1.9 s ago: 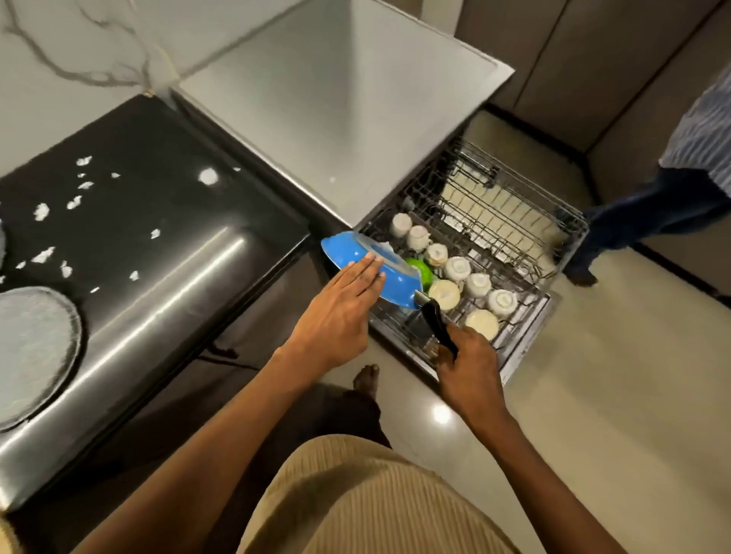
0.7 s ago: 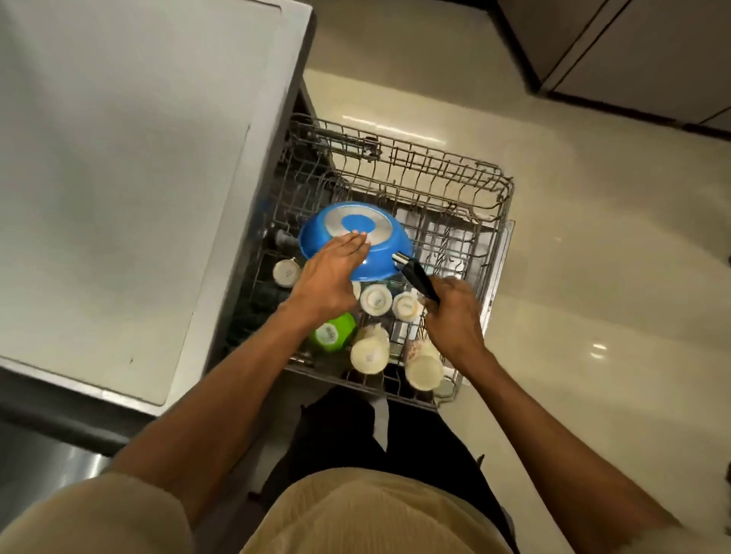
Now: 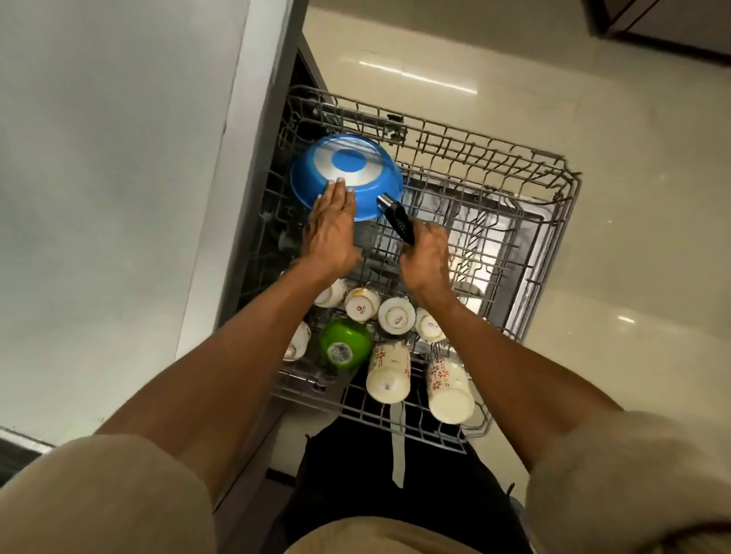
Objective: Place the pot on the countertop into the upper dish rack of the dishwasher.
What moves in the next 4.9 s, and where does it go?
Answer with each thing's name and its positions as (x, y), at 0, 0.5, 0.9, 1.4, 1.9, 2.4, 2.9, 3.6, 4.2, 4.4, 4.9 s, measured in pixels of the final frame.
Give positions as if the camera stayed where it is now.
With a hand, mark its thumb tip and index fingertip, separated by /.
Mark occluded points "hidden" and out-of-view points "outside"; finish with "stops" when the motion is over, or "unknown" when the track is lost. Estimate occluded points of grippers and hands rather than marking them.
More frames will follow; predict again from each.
left hand: (351, 246)/(346, 183) (341, 250)/(340, 192) (339, 256)/(333, 196) (343, 266)/(335, 200) (351, 308)/(346, 237) (248, 456)/(187, 391) outside outside outside outside outside
right hand: (412, 248)/(413, 218) (398, 265)/(404, 226) (404, 255)/(408, 231) (397, 265)/(406, 237) (373, 315)/(386, 252) (283, 452)/(248, 371) outside outside outside outside outside

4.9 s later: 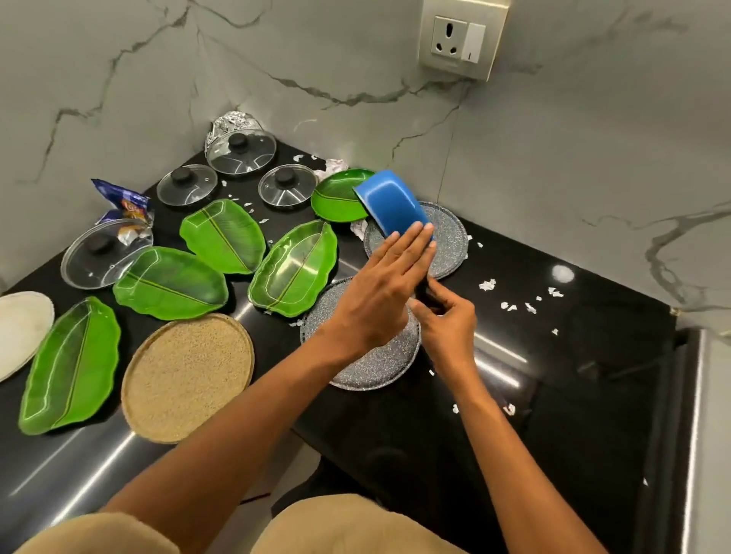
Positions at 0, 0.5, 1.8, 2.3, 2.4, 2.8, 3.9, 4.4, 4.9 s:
deep blue saucepan: (392, 206) (455, 308) outside outside outside outside outside outside outside
left hand: (396, 289)/(429, 241) (411, 343)/(459, 306) outside outside outside outside outside outside outside
right hand: (407, 303)/(420, 273) (485, 425)/(499, 378) outside outside outside outside outside outside outside

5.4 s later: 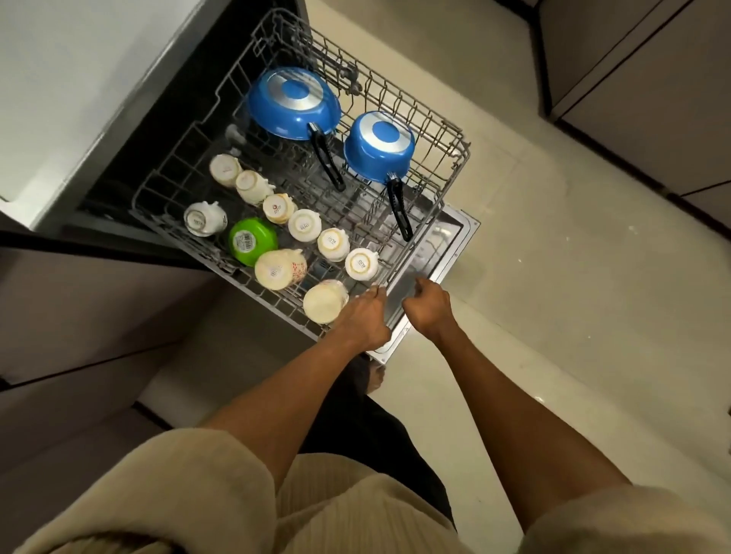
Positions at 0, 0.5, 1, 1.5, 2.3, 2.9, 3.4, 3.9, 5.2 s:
upper wire dish rack: (304, 180) (304, 180) (304, 180) (306, 183) (257, 147) (237, 135) (221, 125) (209, 117) (212, 116)
left hand: (380, 329)/(379, 284) (396, 315)/(382, 276) (409, 290)/(382, 278) (392, 298)/(391, 290) (319, 252)/(324, 240) (291, 228)/(292, 214) (258, 198)/(252, 187) (191, 150)/(187, 140) (263, 214)/(204, 187)
right hand: (410, 303)/(408, 293) (409, 261)/(418, 253) (423, 232)/(416, 234) (429, 212)/(419, 213) (360, 155)/(353, 156) (324, 126)/(317, 128) (301, 114)/(292, 115) (245, 81)/(235, 79) (266, 195)/(228, 169)

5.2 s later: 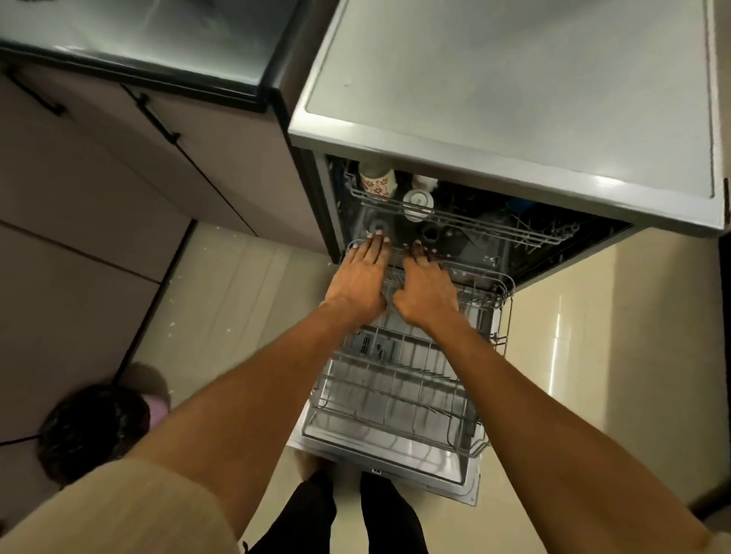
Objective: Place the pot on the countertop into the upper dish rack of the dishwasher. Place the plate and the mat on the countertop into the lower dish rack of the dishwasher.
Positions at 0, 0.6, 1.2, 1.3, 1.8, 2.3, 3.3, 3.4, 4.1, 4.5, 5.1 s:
tan speckled round plate: hidden outside outside outside outside outside outside outside outside outside (172, 260)
left hand: (378, 291)/(382, 234) (129, 244)/(71, 157) outside outside outside outside outside outside outside outside (124, 246)/(154, 261)
right hand: (396, 289)/(408, 246) (129, 240)/(140, 166) outside outside outside outside outside outside outside outside (153, 326)/(161, 285)

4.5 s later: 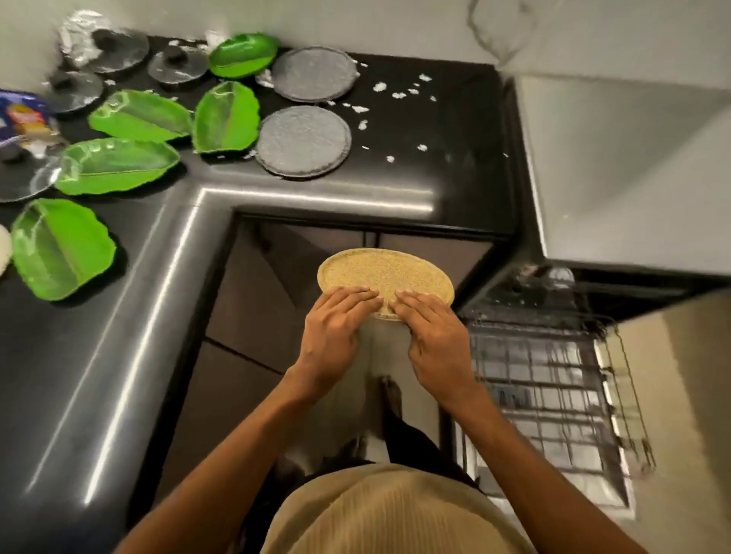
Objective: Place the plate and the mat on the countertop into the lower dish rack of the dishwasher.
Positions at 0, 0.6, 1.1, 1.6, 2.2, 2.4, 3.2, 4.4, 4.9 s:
tan speckled round plate: (386, 283) (531, 371) (546, 363) (520, 350) (498, 341) (501, 340) (495, 344) (489, 336) (487, 339)
left hand: (360, 307)/(377, 297) (500, 368)/(523, 375) (525, 360)/(544, 368) (517, 345)/(517, 351) (494, 332)/(502, 339) (503, 332)/(502, 339) (497, 338)/(502, 346) (486, 333)/(501, 323) (488, 343)/(500, 329)
right hand: (416, 322)/(397, 302) (536, 425)/(535, 392) (561, 404)/(558, 383) (527, 382)/(527, 368) (504, 366)/(508, 353) (506, 365)/(506, 354) (503, 374)/(504, 363) (498, 373)/(504, 354) (498, 372)/(508, 352)

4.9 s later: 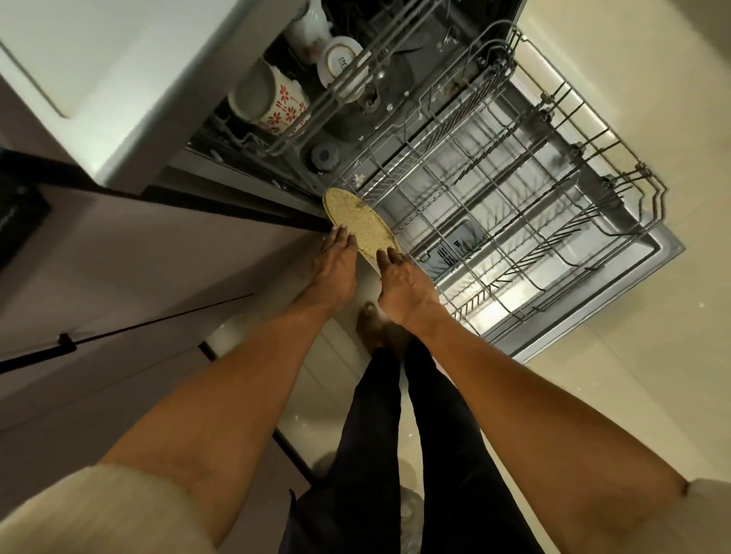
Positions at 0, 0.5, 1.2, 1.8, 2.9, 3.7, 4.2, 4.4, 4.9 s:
left hand: (345, 263)/(347, 226) (311, 326)/(310, 270) outside outside outside outside outside outside unknown
right hand: (387, 288)/(382, 245) (341, 329)/(335, 273) outside outside outside outside outside outside outside

